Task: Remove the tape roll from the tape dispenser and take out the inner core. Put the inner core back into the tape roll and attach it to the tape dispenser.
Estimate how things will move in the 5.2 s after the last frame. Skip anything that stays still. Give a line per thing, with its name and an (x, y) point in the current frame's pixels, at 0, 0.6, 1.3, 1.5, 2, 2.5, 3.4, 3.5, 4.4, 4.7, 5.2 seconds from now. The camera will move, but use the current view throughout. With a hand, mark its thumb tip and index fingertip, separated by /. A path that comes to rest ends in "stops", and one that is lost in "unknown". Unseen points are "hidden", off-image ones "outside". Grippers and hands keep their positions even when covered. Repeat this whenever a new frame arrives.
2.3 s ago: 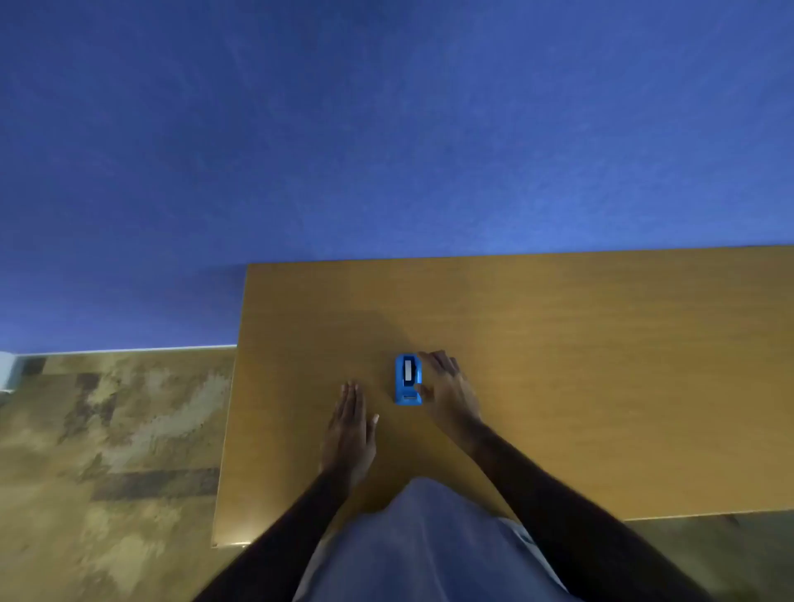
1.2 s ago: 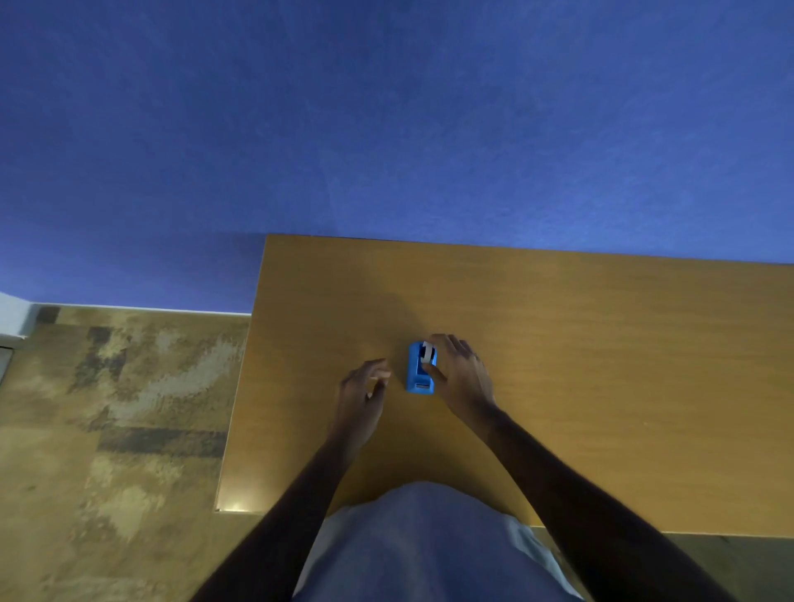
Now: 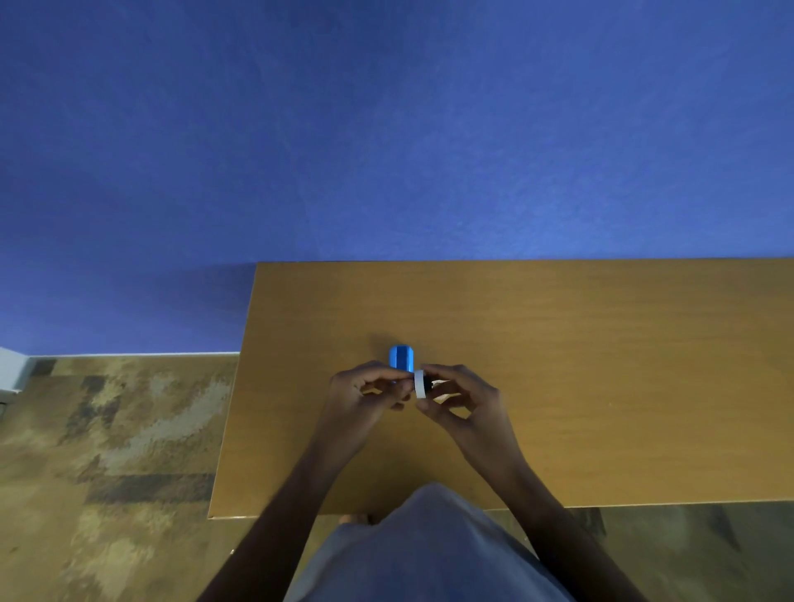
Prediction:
white tape roll: (419, 384) (437, 398) (450, 407) (453, 412) (451, 399) (454, 416) (461, 406) stops
black inner core: (423, 385) (436, 399) (457, 413) (464, 420) (495, 400) (542, 387) (560, 394) (561, 396) (497, 384) (446, 384) (397, 386)
clear tape roll: hidden hidden hidden hidden hidden (445, 387) (447, 388) (448, 387) (452, 369) (426, 382) (381, 384)
left hand: (406, 385)/(412, 380) (428, 410)/(427, 390) (445, 429)/(449, 407) (447, 437)/(453, 419) (451, 421)/(445, 389) (460, 425)/(456, 400) (442, 407)/(436, 378) (445, 404)/(438, 381) (450, 391)/(446, 354) (434, 408)/(429, 364) (396, 413)/(387, 364)
right hand: (421, 406)/(423, 372) (435, 423)/(441, 382) (452, 437)/(459, 404) (465, 438)/(466, 406) (502, 415)/(504, 392) (545, 400)/(547, 376) (562, 405)/(564, 386) (562, 409)/(563, 389) (497, 396)/(501, 378) (449, 405)/(455, 376) (403, 401)/(402, 378)

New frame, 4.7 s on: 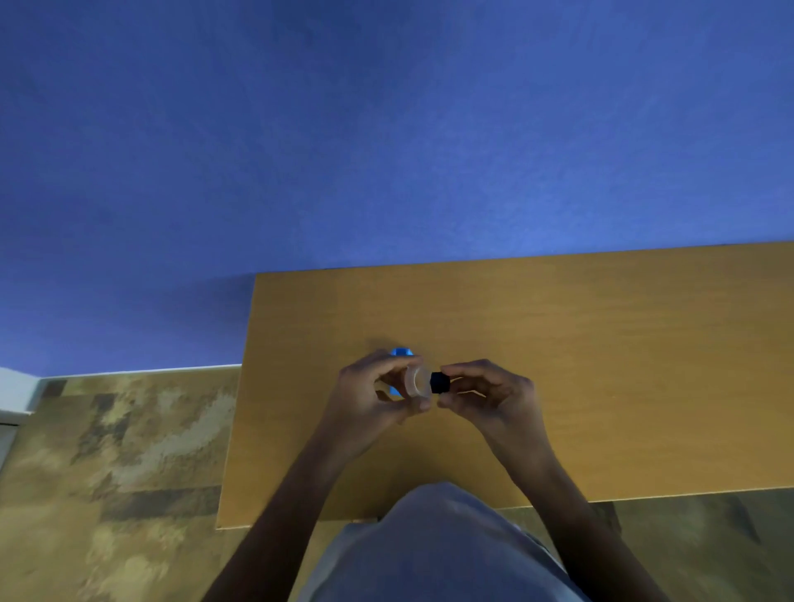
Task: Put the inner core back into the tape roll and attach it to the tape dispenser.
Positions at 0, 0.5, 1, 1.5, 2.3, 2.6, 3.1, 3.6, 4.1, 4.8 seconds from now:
black inner core: (439, 382) (392, 386) (378, 382) (376, 385) (416, 386) (422, 383) (414, 372) (405, 356) (400, 351) (402, 358)
clear tape roll: (418, 381) (374, 384) (365, 381) (376, 384) (418, 387) (425, 385) (416, 370) (406, 354) (399, 349) (402, 356)
left hand: (429, 406)/(422, 363) (390, 413)/(379, 365) (373, 405)/(368, 362) (384, 406)/(375, 367) (408, 395)/(414, 372) (412, 395)/(416, 372) (402, 378)/(407, 361) (395, 358)/(395, 348) (390, 351)/(391, 347) (391, 358)/(393, 350)
right hand: (443, 402)/(447, 374) (397, 401)/(394, 378) (384, 396)/(381, 374) (393, 402)/(389, 378) (428, 399)/(425, 377) (433, 396)/(429, 376) (425, 379)/(421, 356) (413, 376)/(402, 339) (410, 353)/(401, 338) (410, 362)/(401, 352)

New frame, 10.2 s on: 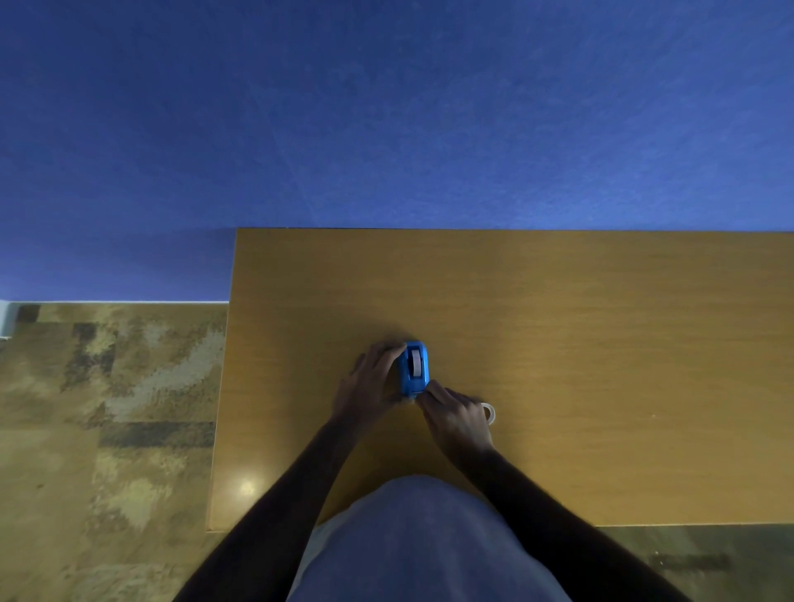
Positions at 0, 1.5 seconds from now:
right hand: (433, 400)/(431, 406) (438, 421)/(428, 420)

